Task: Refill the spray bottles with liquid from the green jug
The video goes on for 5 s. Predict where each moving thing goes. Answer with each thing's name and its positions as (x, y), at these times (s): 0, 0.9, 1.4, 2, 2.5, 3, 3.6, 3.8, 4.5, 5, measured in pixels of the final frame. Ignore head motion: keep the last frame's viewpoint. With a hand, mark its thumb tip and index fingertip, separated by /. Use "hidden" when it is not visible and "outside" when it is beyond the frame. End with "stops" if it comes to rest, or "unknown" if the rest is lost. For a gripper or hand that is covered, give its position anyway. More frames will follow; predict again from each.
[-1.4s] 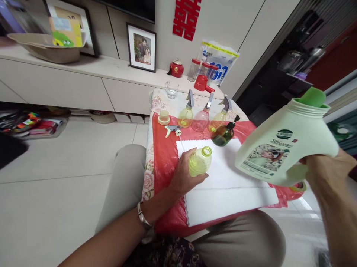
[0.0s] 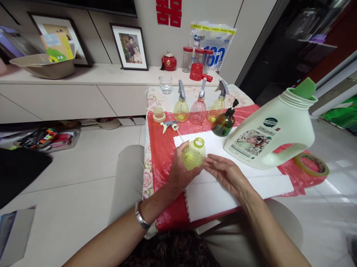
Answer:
yellow ribbed spray bottle: (194, 154) (193, 154) (193, 155) (189, 151) (185, 150) (185, 150) (184, 149) (181, 148) (184, 152) (197, 156)
white cloth: (226, 182) (226, 182) (226, 182) (229, 176) (229, 167) (239, 160) (239, 163) (228, 167) (225, 179) (225, 179)
left hand: (203, 165)/(188, 143) (203, 166)/(187, 143) (204, 166)/(187, 143) (201, 162)/(183, 142) (197, 159)/(178, 140) (197, 159)/(177, 140) (195, 158)/(176, 139) (194, 156)/(174, 139) (196, 159)/(175, 140) (204, 170)/(191, 144)
right hand: (211, 163)/(209, 156) (208, 171)/(202, 164) (213, 170)/(207, 164) (202, 215)/(191, 203) (231, 166)/(231, 171) (268, 158)/(268, 163) (261, 162)/(262, 161) (235, 177)/(229, 172) (206, 172)/(200, 166) (200, 132)/(201, 132)

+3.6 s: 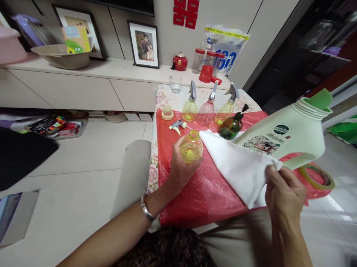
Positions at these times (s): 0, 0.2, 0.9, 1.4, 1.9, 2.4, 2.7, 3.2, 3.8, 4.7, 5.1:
yellow ribbed spray bottle: (191, 148) (189, 146) (192, 150) (203, 156) (203, 155) (204, 156) (204, 156) (207, 159) stops
grey and pale green spray head with tube: (178, 125) (178, 125) (178, 125) (178, 125) (178, 125) (197, 107) (242, 95) (256, 107) (213, 130) (192, 70) (236, 97)
white cloth: (243, 167) (232, 170) (227, 183) stops
left hand: (202, 158)/(184, 138) (200, 156)/(182, 137) (202, 159)/(184, 138) (209, 170)/(198, 144) (208, 170)/(197, 144) (208, 170)/(198, 144) (208, 170)/(199, 144) (197, 153)/(194, 138) (219, 128)/(203, 102) (224, 79)/outside (232, 111)/(246, 76)
right hand: (267, 167)/(268, 167) (241, 180)/(234, 174) (211, 172)/(206, 166) (207, 133)/(207, 133) (197, 133)/(200, 129) (212, 126)/(212, 129) (236, 139)/(233, 137) (245, 151)/(239, 146) (238, 156)/(237, 151) (259, 149)/(258, 139) (248, 150)/(246, 143)

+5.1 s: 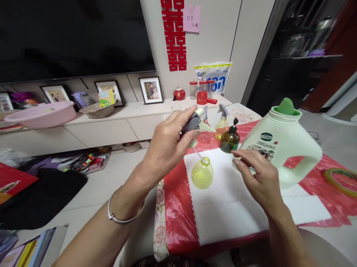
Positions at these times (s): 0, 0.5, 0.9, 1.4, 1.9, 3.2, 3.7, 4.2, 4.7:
grey and pale green spray head with tube: (195, 125) (205, 147) (206, 151) (206, 153) (207, 153) (208, 160) (206, 160) (204, 159) (203, 158)
left hand: (200, 133)/(203, 108) (209, 150)/(215, 138) (208, 160)/(205, 145) (207, 163)/(203, 152) (204, 162)/(204, 156) (206, 164)/(201, 156) (202, 164)/(205, 158) (201, 164)/(202, 160) (213, 171)/(212, 168)
right hand: (236, 160)/(232, 154) (211, 166)/(206, 157) (209, 166)/(206, 159) (212, 163)/(206, 156) (208, 164)/(206, 158) (207, 166)/(206, 158) (209, 165)/(208, 159) (207, 167)/(208, 160) (204, 168)/(211, 163)

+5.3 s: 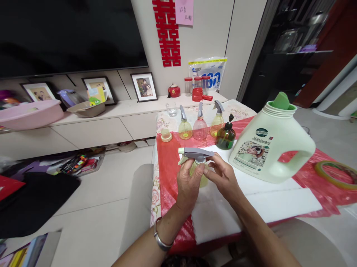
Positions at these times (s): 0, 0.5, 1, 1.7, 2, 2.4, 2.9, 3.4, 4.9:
grey and pale green spray head with tube: (197, 155) (199, 154) (202, 153) (201, 152) (202, 152) (204, 153) (203, 153) (203, 153) (204, 159)

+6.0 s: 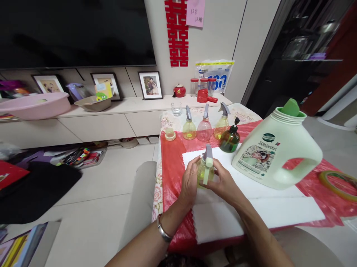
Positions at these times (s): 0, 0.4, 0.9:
yellow ribbed spray bottle: (205, 174) (208, 169) (217, 164)
grey and pale green spray head with tube: (209, 157) (225, 145) (251, 137)
left hand: (195, 163)/(200, 157) (193, 163)/(198, 157) (203, 172)/(211, 160)
right hand: (200, 179)/(201, 157) (202, 176)/(208, 158) (219, 171)/(227, 147)

